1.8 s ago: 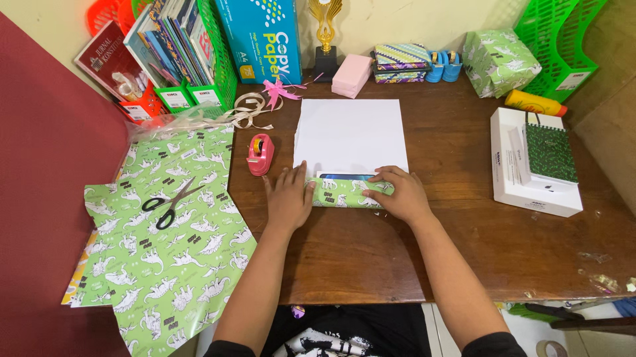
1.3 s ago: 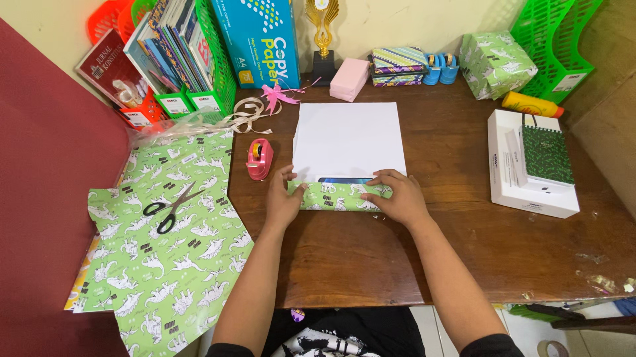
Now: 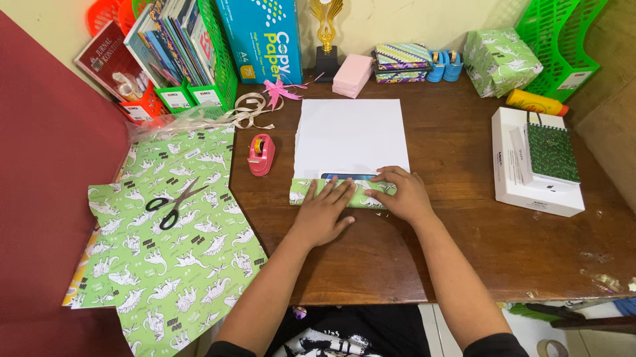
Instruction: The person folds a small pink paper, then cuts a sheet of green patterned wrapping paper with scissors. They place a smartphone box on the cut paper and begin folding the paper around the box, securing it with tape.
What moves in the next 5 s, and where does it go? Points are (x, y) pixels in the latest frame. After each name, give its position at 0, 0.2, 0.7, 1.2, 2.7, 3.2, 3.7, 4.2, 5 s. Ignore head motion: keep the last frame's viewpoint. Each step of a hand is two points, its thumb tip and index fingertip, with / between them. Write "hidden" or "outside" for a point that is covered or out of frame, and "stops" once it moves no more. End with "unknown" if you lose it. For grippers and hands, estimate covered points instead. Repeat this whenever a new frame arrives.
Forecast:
left hand: (353, 219)/(353, 184) (339, 204)/(337, 181) (331, 194)/(319, 168) (331, 196)/(317, 171) (317, 188)/(310, 173) (342, 205)/(342, 196) (342, 204)/(340, 195) (337, 198)/(339, 192) (333, 190)/(319, 170)
right hand: (367, 195)/(375, 182) (367, 195)/(375, 183) (368, 195)/(373, 182) (371, 193)/(373, 180) (370, 194)/(375, 180) (370, 193)/(374, 180) (368, 198)/(356, 194) (357, 198)/(364, 180) (366, 188)/(369, 171)

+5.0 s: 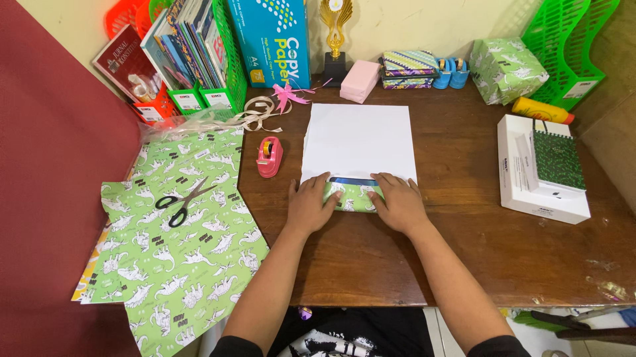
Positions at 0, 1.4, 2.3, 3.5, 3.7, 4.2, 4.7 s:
cut sheet of green wrapping paper with white back: (359, 155) (358, 157) (358, 159) (344, 158) stops
pink tape dispenser: (269, 157) (269, 157) (269, 157) (255, 152) (258, 150) stops
left hand: (340, 193)/(326, 173) (332, 199)/(328, 173) (304, 178)/(307, 171) (241, 184)/(240, 184) (258, 173)/(251, 176) (261, 152)/(259, 156) (256, 144)/(259, 152)
right hand: (372, 191)/(376, 175) (377, 189)/(382, 177) (358, 199)/(359, 191) (275, 165)/(274, 154) (270, 160)/(266, 149) (269, 163)/(267, 147) (270, 160)/(264, 142)

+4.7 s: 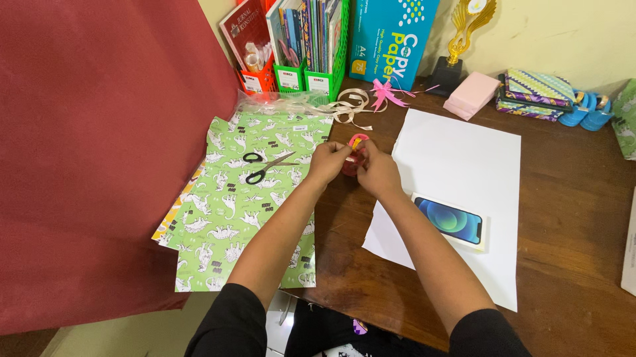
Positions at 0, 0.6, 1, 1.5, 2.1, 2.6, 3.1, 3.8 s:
cut sheet of green wrapping paper with white back: (455, 189) (455, 189) (455, 189) (455, 189) (461, 205) (464, 190) stops
left hand: (350, 147)/(350, 155) (348, 171)/(344, 181) (350, 168)/(345, 178) (358, 179)/(350, 183) (410, 270)/(427, 238) (426, 224)/(433, 208) (430, 220)/(433, 197) (429, 219)/(425, 196)
right hand: (361, 166)/(361, 147) (349, 164)/(356, 155) (350, 167)/(353, 156) (387, 170)/(380, 157) (460, 224)/(450, 221) (446, 252)/(454, 235) (451, 241)/(452, 208) (458, 239)/(457, 212)

